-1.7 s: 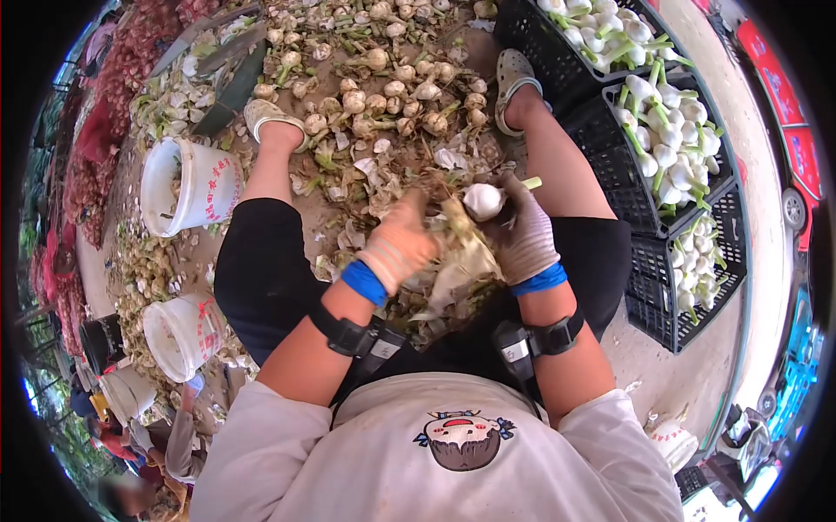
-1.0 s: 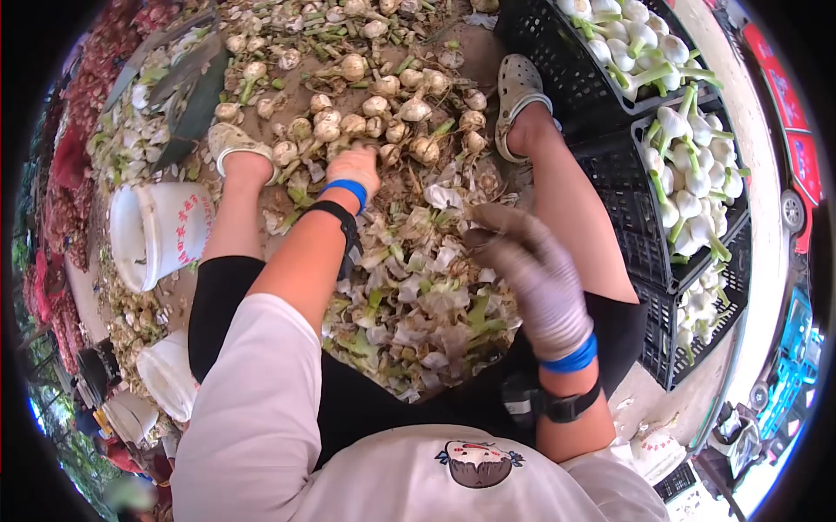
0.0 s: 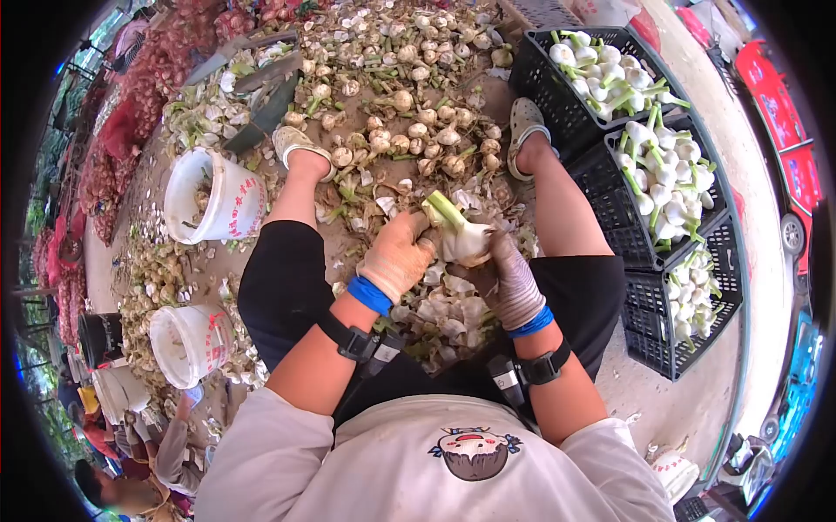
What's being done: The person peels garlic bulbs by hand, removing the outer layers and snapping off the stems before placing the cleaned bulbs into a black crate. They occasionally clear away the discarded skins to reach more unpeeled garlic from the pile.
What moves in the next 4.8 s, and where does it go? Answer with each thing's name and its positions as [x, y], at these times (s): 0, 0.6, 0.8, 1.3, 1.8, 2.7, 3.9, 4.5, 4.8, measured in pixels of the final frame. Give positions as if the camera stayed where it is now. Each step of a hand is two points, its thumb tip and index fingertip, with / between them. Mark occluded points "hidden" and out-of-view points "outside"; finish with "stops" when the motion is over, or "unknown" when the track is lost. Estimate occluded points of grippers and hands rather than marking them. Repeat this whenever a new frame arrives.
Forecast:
garlic bulb: [466, 241] [502, 264] [481, 255] [502, 219] [628, 90] [609, 106] stops
garlic bulb: hidden hidden hidden hidden hidden [453, 220] [484, 243] [550, 228] [706, 242]
garlic bulb: hidden hidden hidden hidden hidden [391, 183] [391, 183] [391, 183] [405, 195]
left hand: [449, 231]/[437, 218] [439, 247]/[445, 222] [438, 232]/[455, 223] [471, 242]/[456, 221] [407, 180]/[408, 160] [434, 204]/[431, 200] [476, 250]/[465, 212] [433, 257]/[432, 241] [400, 188]/[389, 170]
right hand: [476, 250]/[476, 216] [537, 226]/[504, 228] [513, 222]/[487, 229] [512, 179]/[493, 182] [599, 102]/[577, 92] [461, 240]/[463, 196] [505, 225]/[489, 218] [586, 207]/[560, 202] [613, 183]/[599, 174]

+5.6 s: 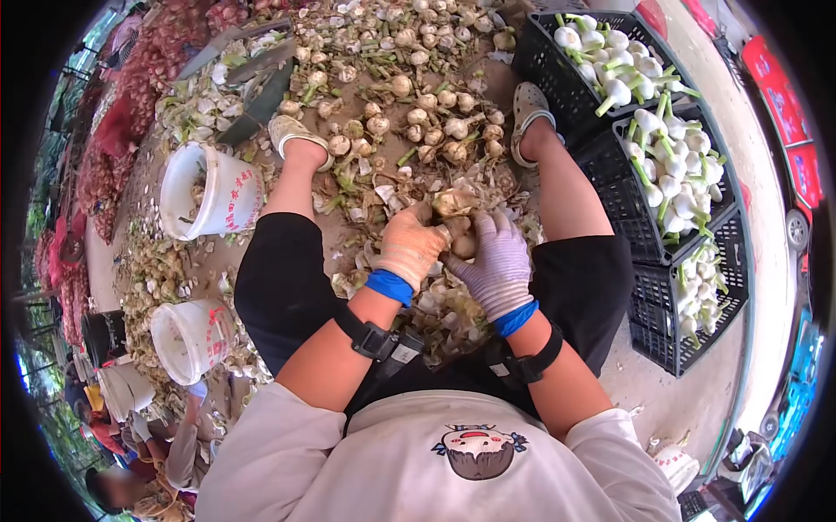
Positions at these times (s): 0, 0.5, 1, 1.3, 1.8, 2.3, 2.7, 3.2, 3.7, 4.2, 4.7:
garlic bulb: [457, 235] [467, 258] [502, 263] [495, 256] [727, 222] hidden hidden hidden hidden hidden hidden
garlic bulb: [362, 147] [362, 147] [362, 147] [362, 147] [362, 147] [425, 155] [470, 227] [497, 267] [497, 244] hidden hidden
garlic bulb: [340, 145] [340, 145] [340, 145] [340, 145] [340, 145] [340, 145] [340, 145] [340, 145] [340, 145] [397, 170] [468, 205]
left hand: [470, 222]/[454, 209] [448, 256]/[441, 233] [443, 242]/[447, 215] [447, 257]/[448, 225] [395, 188]/[381, 169] [409, 154]/[405, 146] [461, 220]/[455, 215] [468, 282]/[480, 264] [441, 254]/[447, 230] [350, 149]/[337, 129] [448, 199]/[452, 172]
right hand: [451, 255]/[475, 215] [457, 278]/[476, 240] [530, 218]/[488, 239] [505, 225]/[491, 227] [672, 200]/[658, 169] [477, 201]/[496, 153] [470, 247]/[479, 198] [534, 230]/[510, 221] [519, 223]/[504, 215] [588, 131]/[563, 129] [471, 174]/[467, 183]

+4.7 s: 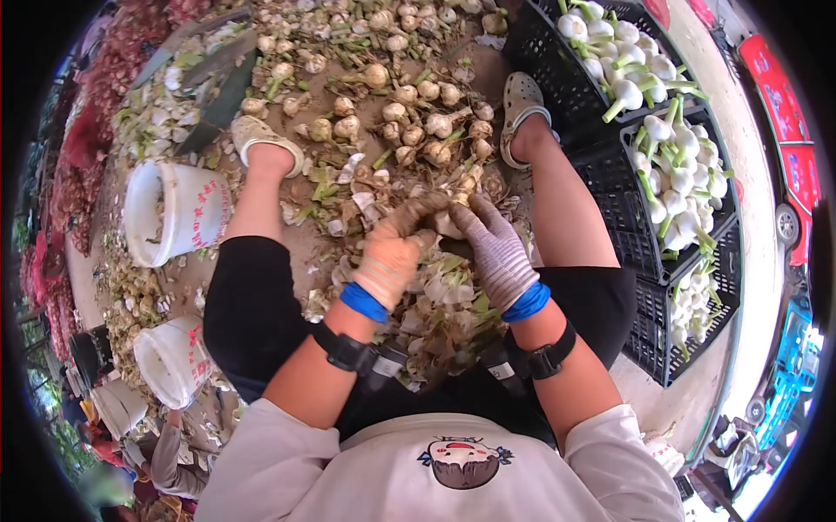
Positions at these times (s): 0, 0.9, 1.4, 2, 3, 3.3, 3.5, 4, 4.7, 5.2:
garlic bulb: [453, 219] [458, 269] [489, 310] [514, 256] hidden hidden hidden hidden hidden hidden
garlic bulb: hidden hidden hidden hidden hidden [483, 170] [453, 218] [483, 288] [488, 294] [498, 299]
left hand: [431, 230]/[436, 197] [433, 303]/[432, 276] [415, 318]/[436, 293] [404, 293]/[441, 278] [447, 129]/[436, 117] [457, 153]/[462, 152] [441, 184]/[425, 179] [429, 283]/[435, 266] [424, 285]/[436, 259] [425, 252]/[459, 246]
right hand: [460, 208]/[454, 208] [468, 334]/[484, 277] [532, 270]/[467, 289] [535, 252]/[500, 244] [528, 162]/[520, 154] [491, 188]/[515, 137] [450, 245]/[467, 186] [478, 316]/[475, 266] [518, 266]/[487, 266] [512, 262]/[493, 262]

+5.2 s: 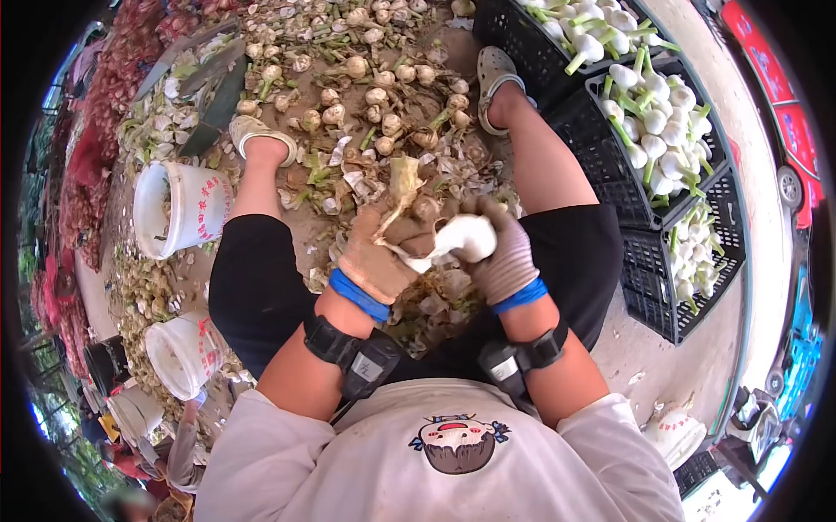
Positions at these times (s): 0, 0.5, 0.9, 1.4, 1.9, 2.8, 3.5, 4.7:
garlic bulb: [473, 238] [618, 143] hidden hidden hidden hidden hidden hidden
left hand: [390, 188]/[423, 183] [447, 249]/[448, 230] [405, 259]/[402, 226] [214, 322]/[210, 280] [182, 448]/[164, 407] [233, 516]/[182, 408] [397, 160]/[408, 95] [540, 132]/[514, 112]
right hand: [481, 200]/[463, 202] [664, 134]/[638, 124] [617, 249]/[617, 239] [600, 330]/[601, 318] [598, 332]/[594, 323] [586, 290]/[579, 279] [684, 283]/[682, 273] [495, 174]/[533, 128]

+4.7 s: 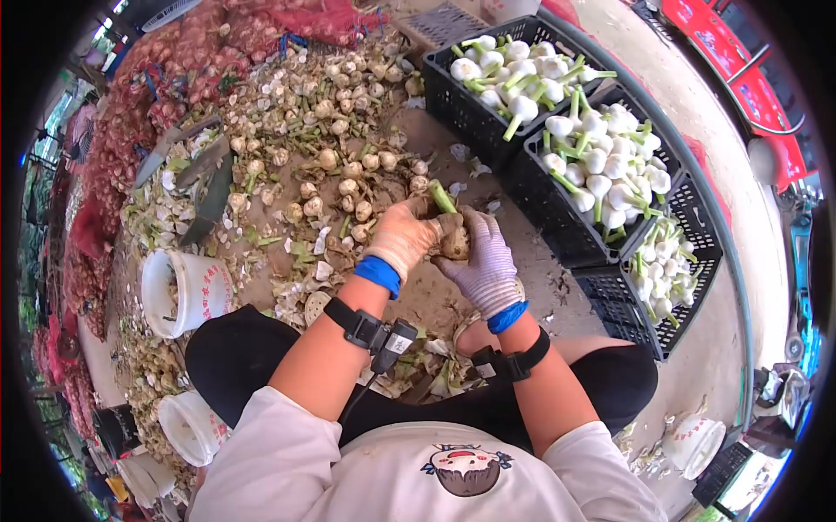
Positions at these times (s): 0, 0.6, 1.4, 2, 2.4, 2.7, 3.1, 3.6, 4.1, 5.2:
garlic bulb: [452, 241] [439, 272] [485, 267] [495, 233] hidden hidden hidden hidden hidden hidden
garlic bulb: [361, 232] [361, 232] [361, 232] [361, 232] [399, 227] [431, 224] [455, 245] [470, 265] [497, 265] [490, 252]
left hand: [465, 216]/[445, 201] [427, 247]/[415, 238] [409, 238]/[415, 228] [469, 295]/[471, 271] [366, 236]/[361, 223] [419, 242]/[424, 229] [442, 229]/[436, 235] [445, 247]/[449, 243] [457, 269]/[458, 252] [443, 250]/[450, 244]
right hand: [438, 256]/[465, 209] [430, 296]/[452, 229] [511, 226]/[479, 240] [527, 208]/[508, 207] [529, 190]/[513, 193] [437, 238]/[451, 212] [456, 262]/[465, 224] [467, 261]/[476, 233] [512, 233]/[486, 245] [508, 230]/[487, 232]

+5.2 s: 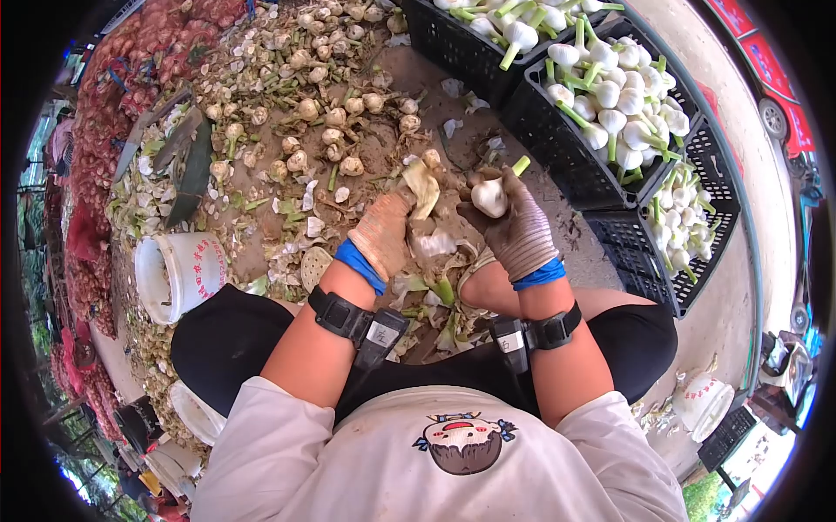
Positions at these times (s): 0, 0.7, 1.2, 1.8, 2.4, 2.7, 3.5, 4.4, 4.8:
garlic bulb: [350, 166] [334, 153] [461, 193] [464, 233] [449, 227] [460, 196] [463, 191] [500, 191] [695, 185]
left hand: [435, 196]/[443, 189] [357, 171]/[347, 163] [460, 193]/[445, 175] [447, 230]/[460, 209] [419, 201]/[411, 168] [433, 206]/[432, 190] [440, 206]/[444, 182] [451, 250]/[459, 241] [430, 173]/[439, 160]
right hand: [511, 170]/[487, 173] [479, 151]/[466, 157] [455, 212]/[473, 168] [487, 184]/[472, 189] [462, 205]/[436, 206] [477, 188]/[458, 174] [464, 193]/[471, 173] [520, 169]/[500, 166] [564, 150]/[551, 136]

